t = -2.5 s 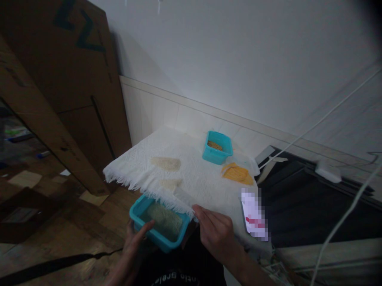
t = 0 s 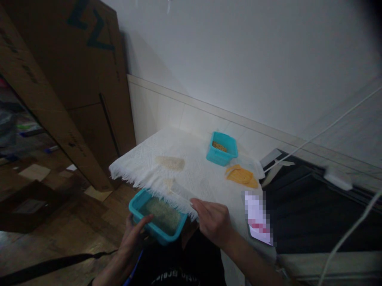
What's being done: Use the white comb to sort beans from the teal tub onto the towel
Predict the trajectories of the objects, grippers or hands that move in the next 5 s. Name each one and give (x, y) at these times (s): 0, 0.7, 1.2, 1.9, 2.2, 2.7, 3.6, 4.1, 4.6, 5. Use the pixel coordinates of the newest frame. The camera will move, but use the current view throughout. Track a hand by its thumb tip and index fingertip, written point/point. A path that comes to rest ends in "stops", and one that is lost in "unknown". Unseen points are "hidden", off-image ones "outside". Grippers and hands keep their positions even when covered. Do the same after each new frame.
white slotted comb scraper: (183, 193) (180, 178) (174, 209) (167, 194) (162, 205) (167, 155) (185, 160) (183, 181) (188, 164) (180, 184)
right hand: (201, 208)/(187, 202) (194, 186)/(185, 183) (198, 228)/(182, 220) (181, 201)/(171, 196) (184, 218)/(171, 211) (173, 148)/(171, 148) (193, 165)/(188, 162) (197, 193)/(186, 188) (197, 168)/(192, 166) (194, 193)/(185, 188)

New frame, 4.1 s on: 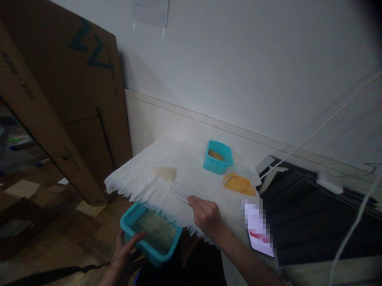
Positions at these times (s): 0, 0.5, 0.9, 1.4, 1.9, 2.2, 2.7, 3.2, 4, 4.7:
white slotted comb scraper: (180, 193) (185, 174) (178, 196) (170, 173) (172, 181) (176, 188) (175, 194) (186, 199) (189, 193) (175, 221)
left hand: (146, 229)/(131, 224) (148, 229)/(133, 223) (149, 227)/(134, 225) (148, 228)/(133, 224) (147, 228)/(133, 225) (148, 227)/(133, 225) (148, 228)/(134, 225) (154, 231)/(138, 227) unknown
right hand: (195, 205)/(184, 200) (195, 179)/(190, 176) (192, 205)/(183, 200) (180, 173)/(175, 173) (183, 181)/(177, 181) (187, 187)/(180, 186) (188, 195)/(180, 195) (199, 208)/(192, 204) (198, 201)/(190, 198) (197, 235)/(182, 228)

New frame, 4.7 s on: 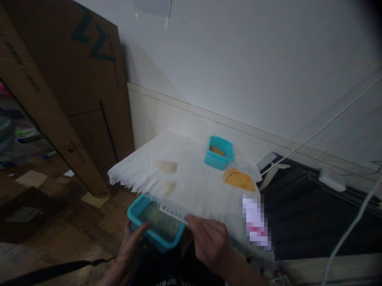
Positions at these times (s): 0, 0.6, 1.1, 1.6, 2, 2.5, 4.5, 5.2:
white slotted comb scraper: (174, 211) (175, 201) (178, 188) (169, 189) (165, 205) (160, 193) (172, 148) (170, 154)
teal tub of white grains: (157, 222) (155, 221) (154, 220) (153, 220) (151, 219) (149, 219) stops
left hand: (154, 218)/(138, 215) (151, 217)/(136, 214) (149, 218)/(134, 214) (148, 216)/(133, 213) (146, 216)/(133, 214) (144, 216)/(130, 213) (140, 216)/(127, 215) (140, 217)/(127, 214)
right hand: (196, 224)/(181, 217) (192, 214)/(180, 208) (190, 193)/(182, 191) (184, 197)/(175, 193) (186, 215)/(172, 210) (173, 199)/(165, 194) (178, 147)/(174, 145) (175, 150)/(171, 148)

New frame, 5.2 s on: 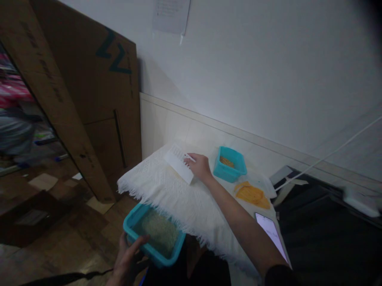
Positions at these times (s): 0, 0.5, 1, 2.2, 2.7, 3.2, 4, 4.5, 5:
white slotted comb scraper: (180, 164) (181, 168) (186, 167) (190, 174) (190, 184) (181, 176) (213, 196) (203, 212) (209, 189)
teal tub of white grains: (155, 233) (155, 233) (154, 234) (159, 245) (161, 241) (162, 240) (161, 238) stops
larger pile of white grains: hidden hidden hidden (187, 176) (192, 186) (190, 189) stops
left hand: (149, 232)/(134, 227) (149, 231)/(135, 226) (149, 231)/(133, 227) (154, 242)/(138, 236) (154, 238)/(139, 233) (155, 238)/(141, 231) stops
right hand: (185, 161)/(181, 158) (185, 163)/(184, 162) (189, 159)/(189, 159) (199, 181)/(194, 179) (201, 188)/(195, 184) (189, 183)/(185, 182) (218, 187)/(218, 185) (207, 201)/(205, 199) (216, 179)/(215, 178)

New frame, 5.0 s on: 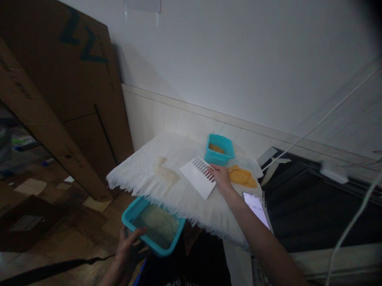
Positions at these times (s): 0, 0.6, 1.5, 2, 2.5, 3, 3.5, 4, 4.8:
white slotted comb scraper: (199, 176) (183, 203) (184, 191) (192, 171) (184, 181) (178, 182) (184, 175) (185, 171) (177, 173)
teal tub of white grains: (154, 225) (153, 224) (149, 223) (147, 222) (146, 221) (146, 221) (144, 220) (137, 217) (136, 216)
larger pile of white grains: (167, 173) (167, 173) (167, 173) (167, 173) (156, 173) (157, 175) (159, 167) stops
left hand: (147, 224)/(137, 220) (147, 223)/(135, 219) (143, 221)/(132, 218) (141, 220)/(131, 217) (139, 220)/(129, 217) (138, 220)/(129, 216) (137, 219)/(127, 215) (130, 217)/(120, 213) (129, 216)/(119, 212)
right hand: (204, 166)/(205, 166) (186, 188)/(184, 187) (187, 179)/(187, 178) (196, 161)/(197, 160) (186, 170)/(188, 169) (179, 173)/(180, 171) (187, 165)/(189, 164) (189, 163)/(190, 161) (178, 165)/(179, 163)

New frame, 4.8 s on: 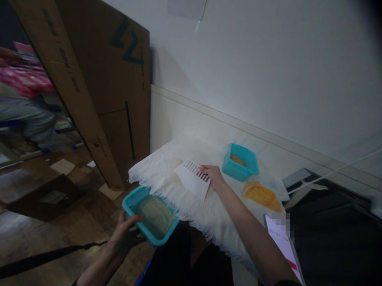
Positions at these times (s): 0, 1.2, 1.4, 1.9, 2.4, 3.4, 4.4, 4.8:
white slotted comb scraper: (193, 178) (179, 177) (176, 182) (171, 190) (189, 151) (177, 156) (192, 163) (179, 173)
larger pile of white grains: (176, 171) (167, 188) (165, 191) (177, 166) (177, 166) (171, 172) (164, 180) (166, 181)
right hand: (196, 170)/(197, 168) (186, 167)/(185, 167) (183, 170)/(182, 169) (177, 177)/(175, 177) (195, 150)/(193, 148) (183, 160)/(178, 158) (194, 154)/(195, 155) (184, 165)/(185, 166)

